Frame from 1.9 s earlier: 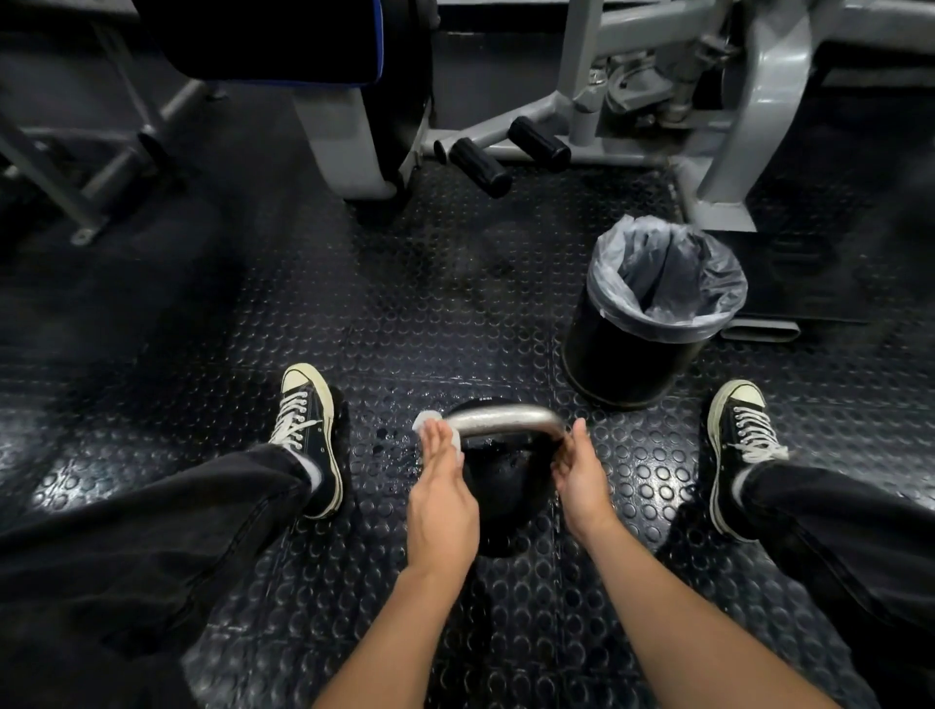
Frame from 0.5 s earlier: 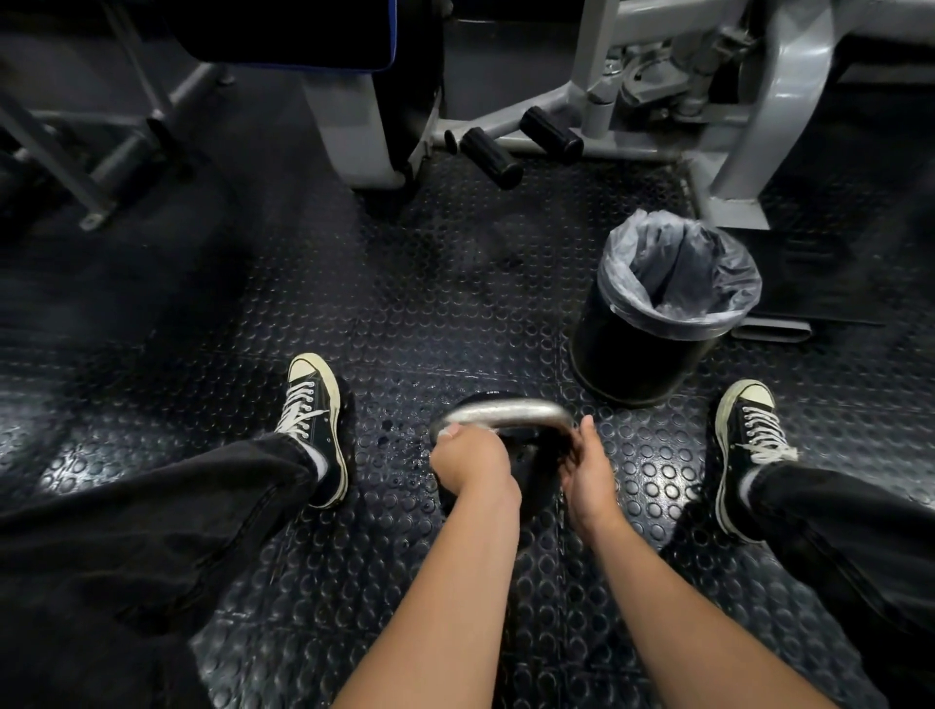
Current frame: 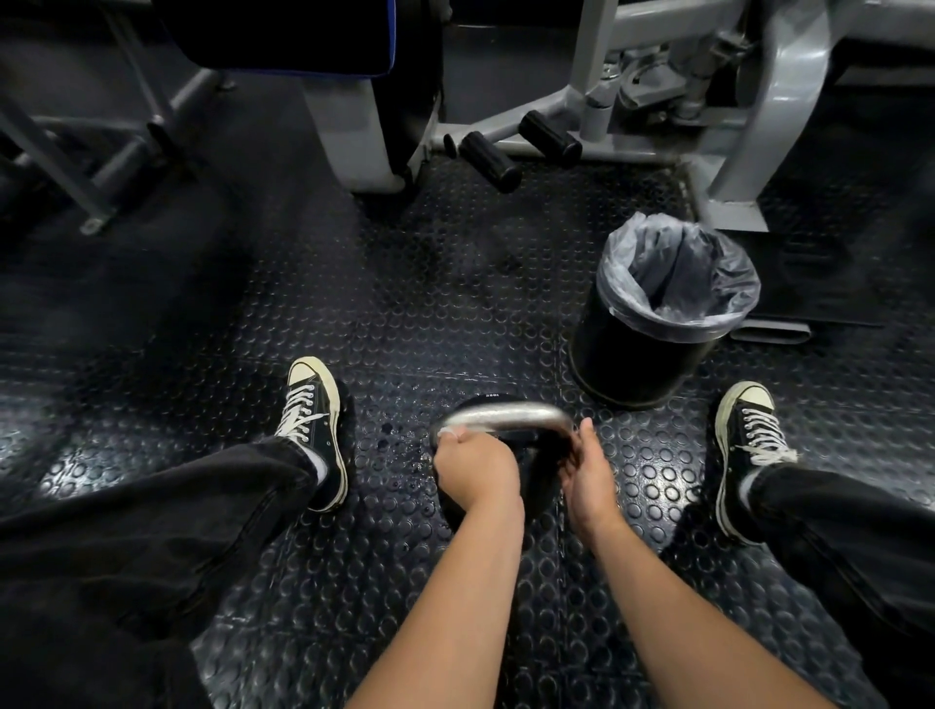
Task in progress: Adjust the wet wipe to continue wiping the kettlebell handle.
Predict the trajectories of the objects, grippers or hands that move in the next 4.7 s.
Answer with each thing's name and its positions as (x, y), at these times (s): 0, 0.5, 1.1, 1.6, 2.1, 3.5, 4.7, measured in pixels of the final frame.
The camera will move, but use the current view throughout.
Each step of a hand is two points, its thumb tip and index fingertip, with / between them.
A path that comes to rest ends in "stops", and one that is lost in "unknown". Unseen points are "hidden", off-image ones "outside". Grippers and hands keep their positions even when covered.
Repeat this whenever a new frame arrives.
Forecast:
white wet wipe: (470, 430) (485, 436) (477, 436) (471, 439) (462, 442) (464, 449) (470, 441)
left hand: (457, 441)/(457, 425) (459, 441)/(466, 430) (455, 443)/(465, 438) (464, 447)/(457, 455) (461, 448)/(468, 431) (461, 458)/(467, 440) (460, 447)/(461, 435)

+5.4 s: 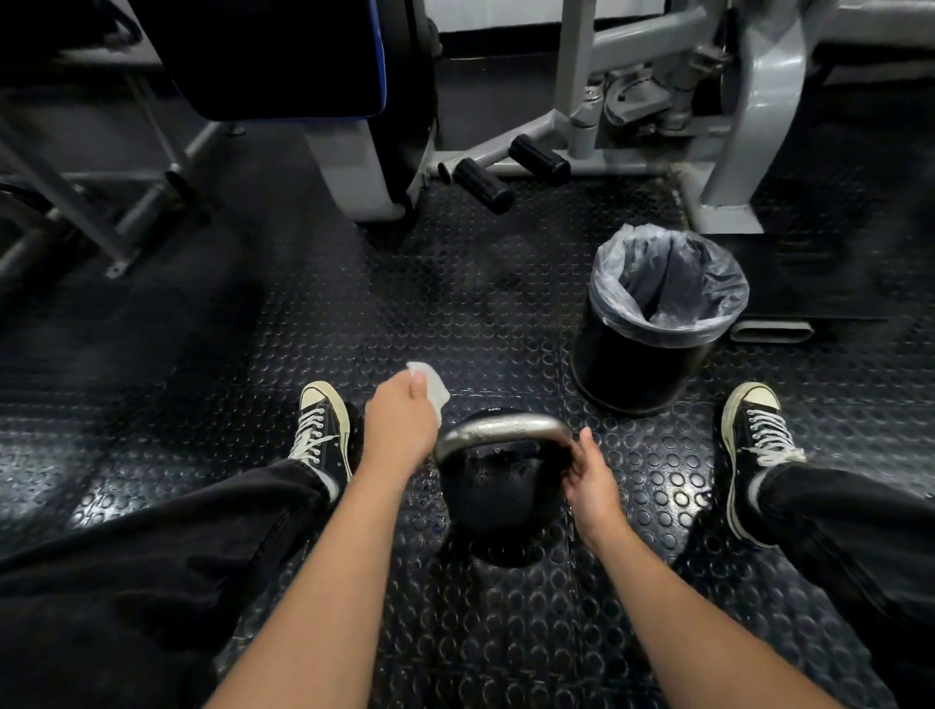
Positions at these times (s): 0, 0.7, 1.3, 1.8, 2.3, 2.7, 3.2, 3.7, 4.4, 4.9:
white wet wipe: (432, 386) (479, 407) (476, 409) (487, 404) (484, 406) (486, 404) (479, 404) (479, 408) (459, 412) (473, 412)
left hand: (413, 371)/(423, 397) (481, 394)/(468, 411) (474, 399)/(455, 423) (482, 393)/(456, 417) (479, 398)/(458, 424) (480, 394)/(458, 423) (474, 393)/(452, 423) (471, 399)/(449, 425) (463, 437)/(468, 414) (469, 448)/(477, 404)

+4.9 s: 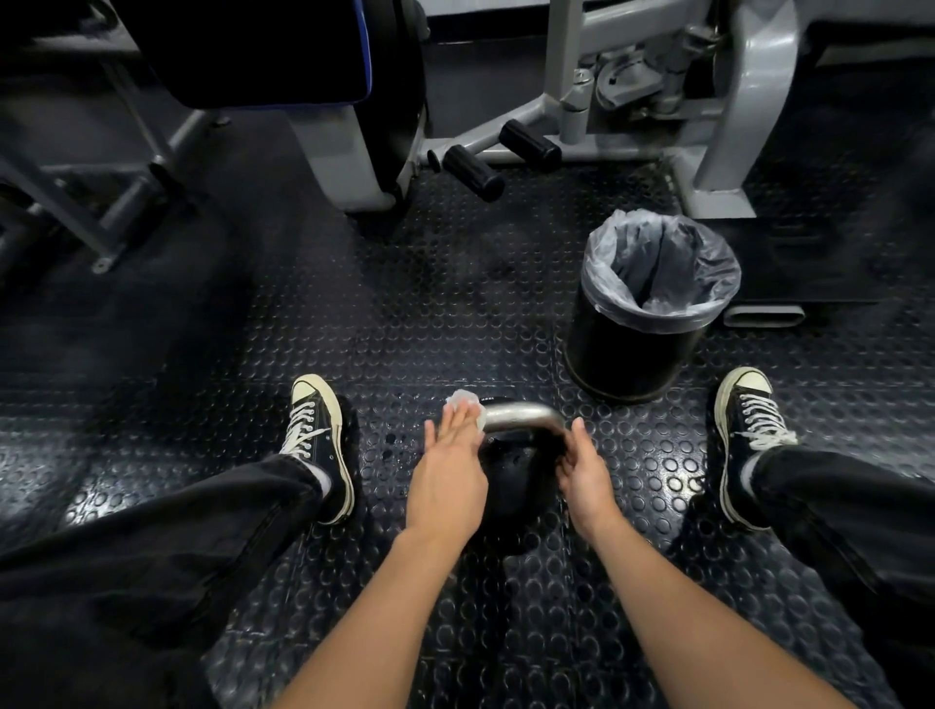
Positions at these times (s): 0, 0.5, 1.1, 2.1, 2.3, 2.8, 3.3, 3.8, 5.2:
white wet wipe: (465, 402) (453, 406) (447, 423) (454, 419) (467, 399) (462, 437) (459, 420) (495, 430) (488, 433)
left hand: (461, 438)/(469, 393) (456, 439)/(454, 397) (457, 465)/(444, 423) (466, 467)/(454, 421) (474, 444)/(470, 404) (496, 433)/(472, 424) (470, 428)/(475, 432) (461, 446)/(479, 429) (470, 451)/(471, 435)

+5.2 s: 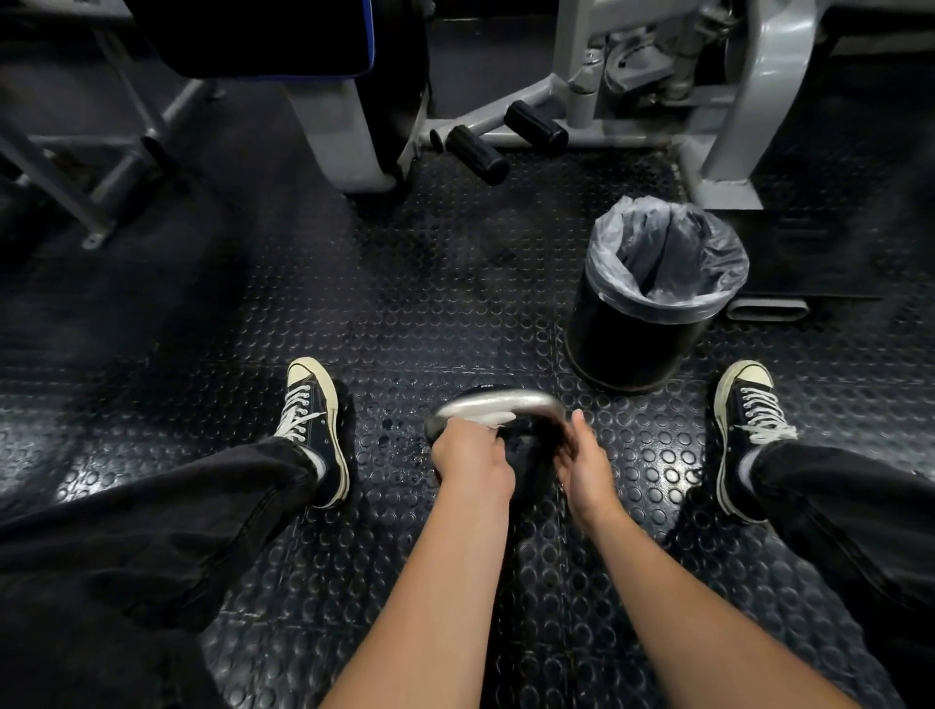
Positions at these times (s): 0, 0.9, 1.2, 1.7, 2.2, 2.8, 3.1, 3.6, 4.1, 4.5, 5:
white wet wipe: (488, 420) (472, 424) (478, 423) (472, 426) (483, 433) (470, 428) (477, 428) (474, 434) (455, 374) (499, 379) (491, 382)
left hand: (469, 437)/(470, 421) (454, 433)/(459, 434) (457, 440)/(462, 430) (453, 428)/(470, 418) (464, 446)/(475, 432) (456, 443)/(462, 424) (460, 439)/(459, 423) (458, 432)/(472, 424) (446, 397)/(461, 409) (490, 369)/(479, 401) (483, 368)/(462, 398)

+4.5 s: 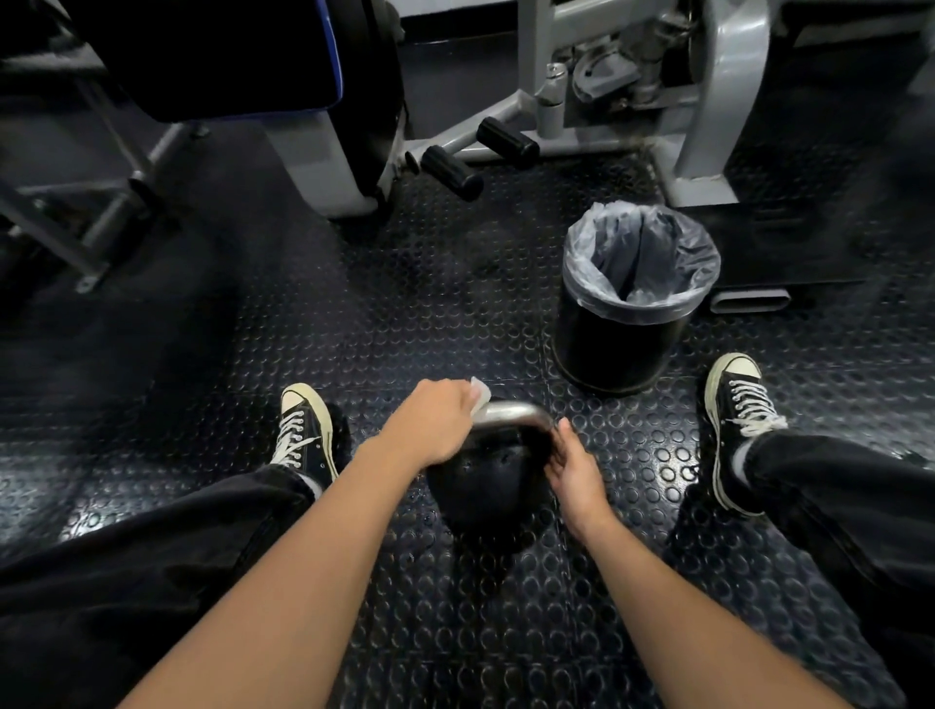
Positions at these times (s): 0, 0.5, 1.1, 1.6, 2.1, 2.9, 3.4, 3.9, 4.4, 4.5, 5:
white wet wipe: (479, 393) (472, 396) (465, 396) (472, 395) (464, 400) (446, 400) (455, 395) (455, 399) (454, 396) (465, 406) (456, 405)
left hand: (470, 384)/(460, 416) (463, 383)/(445, 414) (454, 388)/(440, 417) (451, 397)/(450, 420) (440, 405)/(443, 422) (413, 450)/(452, 397) (435, 446)/(457, 385) (431, 439)/(458, 381) (436, 443)/(459, 383) (443, 449)/(470, 389) (437, 452)/(463, 389)

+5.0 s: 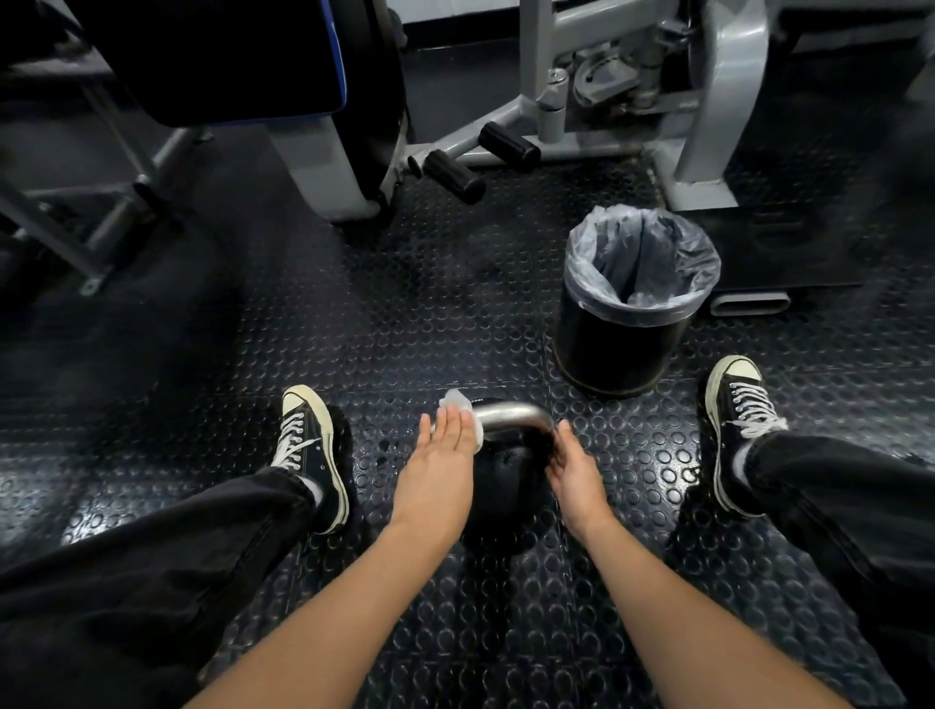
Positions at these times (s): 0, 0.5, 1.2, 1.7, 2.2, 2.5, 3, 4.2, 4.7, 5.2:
white wet wipe: (459, 405) (481, 438) (483, 442) (480, 441) (464, 441) (466, 442) (473, 440) stops
left hand: (440, 452)/(465, 390) (470, 441)/(477, 427) (472, 442)/(477, 433) (470, 443)/(464, 441) (465, 445)/(468, 436) (467, 447)/(468, 441) stops

